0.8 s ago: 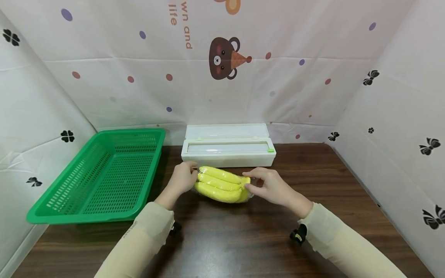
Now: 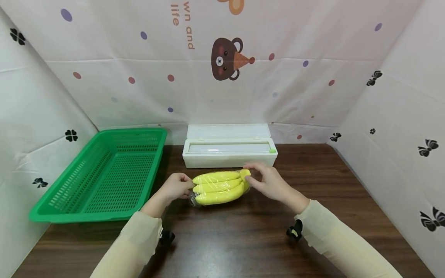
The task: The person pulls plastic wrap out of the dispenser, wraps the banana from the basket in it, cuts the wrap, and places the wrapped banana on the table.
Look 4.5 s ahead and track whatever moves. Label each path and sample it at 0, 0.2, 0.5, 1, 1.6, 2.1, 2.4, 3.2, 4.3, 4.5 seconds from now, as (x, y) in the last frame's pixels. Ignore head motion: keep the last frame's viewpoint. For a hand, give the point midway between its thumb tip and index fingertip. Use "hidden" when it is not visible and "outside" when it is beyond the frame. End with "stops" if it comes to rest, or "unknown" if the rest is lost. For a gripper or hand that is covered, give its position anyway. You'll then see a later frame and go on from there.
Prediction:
left hand: (193, 186) (193, 189) (193, 201) (202, 215) (216, 218) (219, 215) (219, 215) (219, 209) stops
right hand: (246, 174) (245, 174) (245, 177) (238, 209) (232, 219) (230, 210) (230, 212) (232, 211) (233, 207) (235, 207)

